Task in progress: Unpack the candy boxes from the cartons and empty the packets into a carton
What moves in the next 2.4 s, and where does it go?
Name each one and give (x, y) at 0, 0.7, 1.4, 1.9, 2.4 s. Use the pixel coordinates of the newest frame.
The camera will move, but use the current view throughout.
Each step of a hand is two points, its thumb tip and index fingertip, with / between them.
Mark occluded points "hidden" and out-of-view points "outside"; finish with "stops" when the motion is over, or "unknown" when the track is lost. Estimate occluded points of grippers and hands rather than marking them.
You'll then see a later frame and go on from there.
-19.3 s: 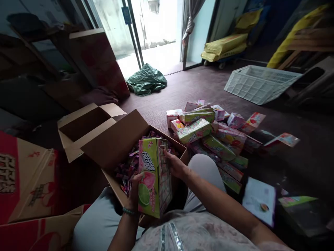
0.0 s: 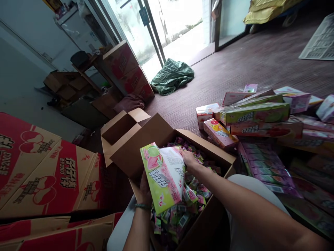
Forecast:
green and pink candy box: (163, 176) (154, 164) (155, 162) (166, 145) (165, 144)
left hand: (146, 170)/(152, 166) (139, 169)/(146, 162) (129, 173)/(136, 164) (144, 162)/(150, 158) (181, 167)/(177, 161)
right hand: (177, 146)/(175, 152) (167, 172)/(167, 150) (173, 163)/(170, 144) (193, 139)/(183, 135) (190, 137)/(181, 134)

